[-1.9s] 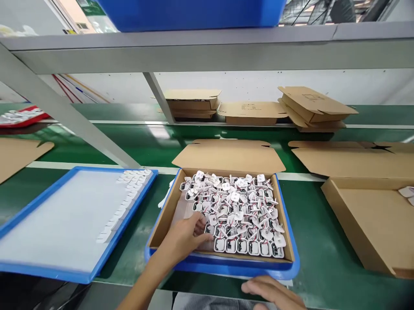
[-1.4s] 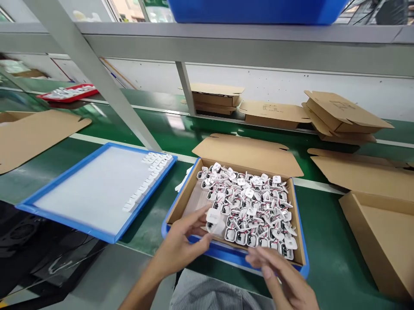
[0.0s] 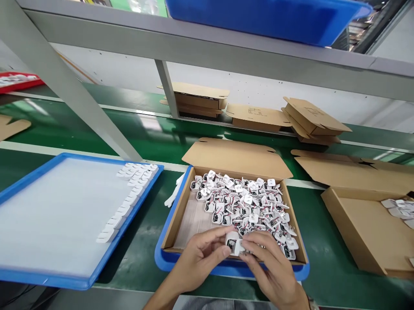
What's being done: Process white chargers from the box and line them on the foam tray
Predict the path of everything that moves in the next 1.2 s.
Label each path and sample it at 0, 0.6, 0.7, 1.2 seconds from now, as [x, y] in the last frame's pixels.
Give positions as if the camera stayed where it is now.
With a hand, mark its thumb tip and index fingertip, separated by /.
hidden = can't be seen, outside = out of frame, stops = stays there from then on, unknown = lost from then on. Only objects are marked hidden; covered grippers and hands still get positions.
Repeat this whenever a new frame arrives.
white charger with wired plug cap: [234, 244] [237, 245] [239, 246] [242, 252]
left hand: [231, 247]/[238, 229] [231, 252]/[238, 238] [233, 255]/[241, 239] [235, 262]/[244, 247]
right hand: [248, 255]/[240, 245] [242, 256]/[238, 231] [244, 258]/[239, 233] [246, 262]/[239, 237]

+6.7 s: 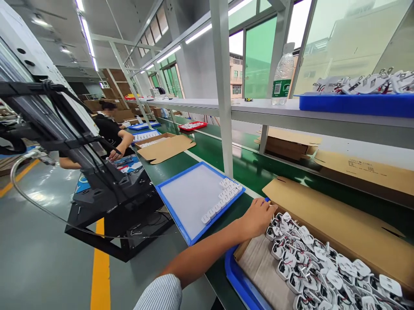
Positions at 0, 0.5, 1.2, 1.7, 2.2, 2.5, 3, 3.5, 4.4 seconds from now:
white charger with wired plug cap: hidden hidden [297, 306] [294, 303] [299, 307] outside outside outside outside

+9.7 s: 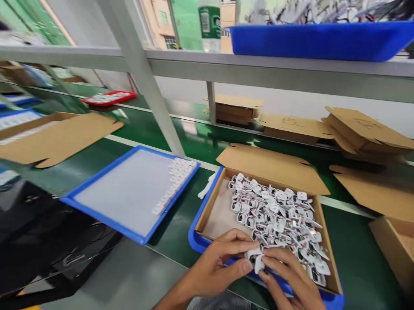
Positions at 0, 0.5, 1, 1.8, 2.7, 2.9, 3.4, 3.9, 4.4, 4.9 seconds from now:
white charger with wired plug cap: [256, 258] [258, 257] [259, 257] [266, 260] [262, 259] [259, 257] [262, 258] [259, 254] [258, 256] [262, 258]
left hand: [254, 266]/[264, 245] [254, 259]/[266, 241] [254, 264]/[267, 248] [256, 270]/[274, 256] [256, 264]/[267, 260] [254, 261]/[261, 255] [252, 262]/[263, 258] [252, 258]/[263, 257] [252, 255]/[263, 254] [254, 261]/[265, 258]

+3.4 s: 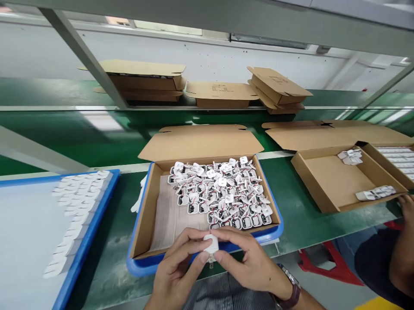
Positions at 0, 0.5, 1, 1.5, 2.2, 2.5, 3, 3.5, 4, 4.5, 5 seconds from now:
white charger with wired plug cap: [211, 245] [208, 243] [207, 245] [209, 247] [212, 241] [211, 243] [210, 245] [203, 240] [205, 236] stops
left hand: [203, 254]/[212, 245] [202, 251]/[211, 244] [200, 250]/[209, 242] [203, 254]/[212, 246] [204, 247]/[215, 236] [208, 259]/[212, 228] [214, 252]/[216, 234] [202, 241]/[206, 237] [204, 241]/[209, 236] [200, 245]/[202, 242] [202, 243]/[204, 241]
right hand: [216, 257]/[205, 234] [214, 251]/[205, 232] [214, 259]/[207, 228] [216, 258]/[207, 234] [218, 245]/[211, 223] [219, 246]/[214, 222] [223, 242]/[216, 235] [223, 243]/[211, 244] [229, 247]/[215, 255] [220, 254]/[218, 239] [223, 252]/[214, 243]

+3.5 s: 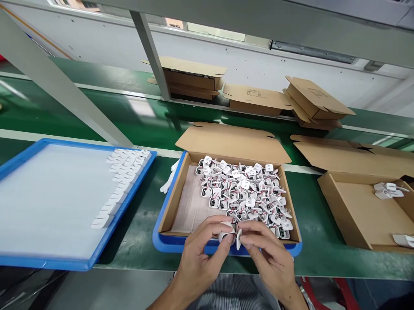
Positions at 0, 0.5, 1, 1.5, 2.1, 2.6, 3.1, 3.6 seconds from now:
white charger with wired plug cap: [229, 234] [230, 231] [229, 232] [228, 231] [234, 232] [236, 241] [237, 242] [236, 237]
left hand: [227, 235]/[233, 233] [229, 235]/[237, 233] [225, 238]/[231, 236] [227, 237]/[233, 235] [230, 241]/[241, 226] [233, 252]/[242, 242] [231, 252]/[242, 245] [232, 242]/[239, 238]
right hand: [246, 244]/[239, 241] [251, 249]/[241, 252] [244, 253]/[244, 238] [244, 252]/[241, 241] [243, 252]/[234, 239] [244, 248]/[238, 226] [245, 252]/[239, 230] [241, 242]/[237, 220]

